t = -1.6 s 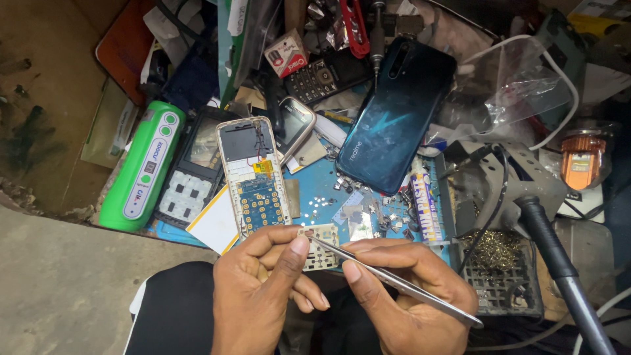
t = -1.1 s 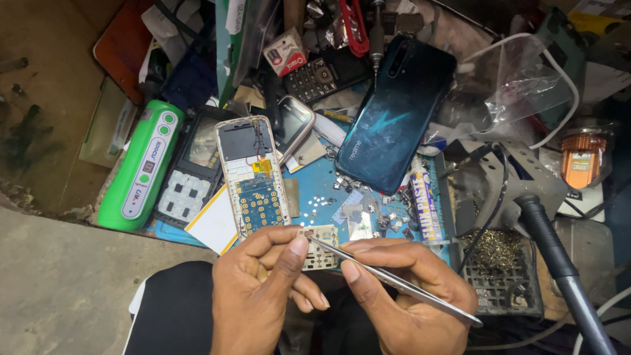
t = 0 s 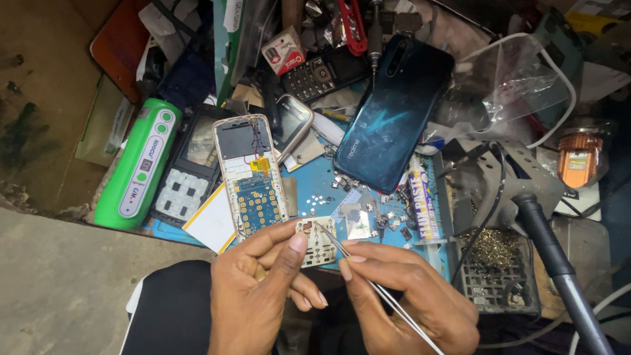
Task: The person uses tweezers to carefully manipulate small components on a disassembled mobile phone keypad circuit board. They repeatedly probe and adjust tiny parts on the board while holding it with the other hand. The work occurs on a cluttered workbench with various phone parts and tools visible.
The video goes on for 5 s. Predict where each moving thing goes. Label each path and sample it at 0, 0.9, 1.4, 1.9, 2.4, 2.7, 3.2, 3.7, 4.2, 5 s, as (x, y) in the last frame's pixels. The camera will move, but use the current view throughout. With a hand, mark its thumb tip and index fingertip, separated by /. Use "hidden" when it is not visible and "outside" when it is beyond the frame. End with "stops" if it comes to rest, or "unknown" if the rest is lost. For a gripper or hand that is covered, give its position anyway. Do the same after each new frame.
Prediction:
white phone keypad membrane: (314, 243) (317, 242) (315, 240) (314, 241) (315, 241) (314, 241) (316, 241) (316, 242) (314, 244) (308, 260)
metal tweezers: (380, 290) (370, 291) (371, 291) (379, 293) (380, 292) (380, 292) (381, 291) (380, 290) (406, 288) (395, 279)
left hand: (300, 239)/(308, 224) (299, 239)/(309, 223) (297, 238)/(307, 222) (296, 236)/(308, 224) (297, 236)/(308, 224) (297, 236)/(309, 224) (298, 237)/(309, 225) (298, 236)/(310, 225) (296, 238)/(308, 226) (291, 253)/(299, 234)
right hand: (345, 263)/(359, 259) (334, 271)/(348, 259) (337, 271)/(349, 259) (341, 266)/(355, 256) (342, 265)/(354, 255) (340, 264)/(354, 255) (341, 262)/(355, 255) (342, 263)/(356, 254) (363, 258)/(376, 252) (352, 250)/(363, 241)

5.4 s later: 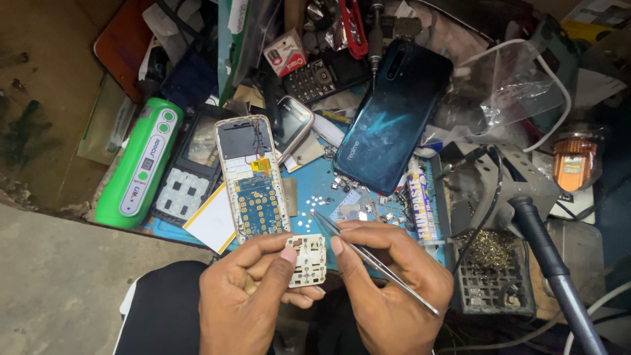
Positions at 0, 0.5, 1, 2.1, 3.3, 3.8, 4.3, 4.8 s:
white phone keypad membrane: (306, 260) (306, 259) (306, 259) (312, 245) stops
metal tweezers: (375, 262) (373, 260) (374, 260) (407, 283) (398, 285) (396, 288) (400, 293) (398, 295)
right hand: (340, 244)/(347, 235) (338, 244)/(344, 231) (339, 244)/(345, 233) (363, 260)/(375, 254) (356, 262)/(366, 252) (351, 261)/(362, 254) (356, 260)/(367, 257) (354, 262)/(367, 260)

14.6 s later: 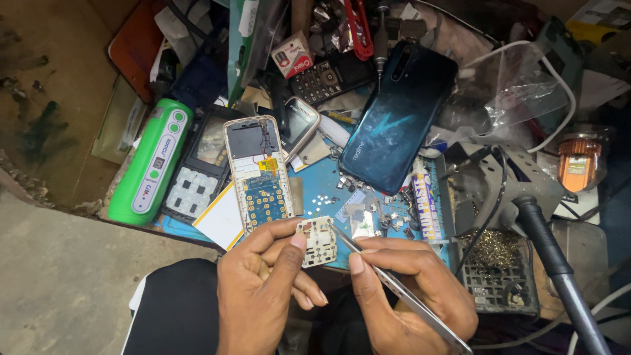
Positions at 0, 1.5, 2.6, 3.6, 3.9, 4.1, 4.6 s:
white phone keypad membrane: (317, 243) (308, 257) (306, 255) (306, 255) (306, 254) (307, 254) (313, 251)
metal tweezers: (400, 289) (396, 276) (383, 266) (382, 265) (383, 265) (387, 265) (412, 284)
left hand: (299, 238)/(308, 224) (290, 250)/(296, 234) (288, 249)/(297, 232) (288, 248)/(296, 232) (289, 247)/(297, 232) (290, 247)/(298, 232) (295, 246)/(301, 230)
right hand: (357, 256)/(370, 254) (356, 254)/(365, 245) (347, 246)/(354, 239) (345, 245)/(353, 240) (347, 245)/(354, 239) (349, 244)/(357, 238) (366, 254)/(377, 253)

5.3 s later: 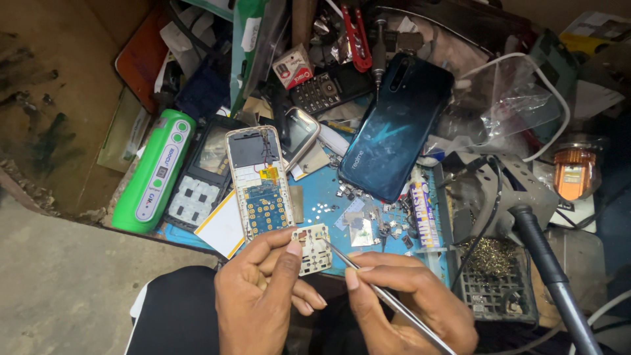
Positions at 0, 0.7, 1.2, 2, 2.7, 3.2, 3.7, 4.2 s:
metal tweezers: (389, 299) (370, 296) (374, 298) (371, 298) (376, 298) (381, 296) (376, 299) (376, 300)
right hand: (352, 272)/(365, 270) (338, 273)/(350, 269) (339, 269)/(351, 265) (338, 274)/(351, 269) (338, 271)/(351, 267) (343, 268)/(354, 265) (335, 270)/(348, 265) (336, 271)/(349, 267)

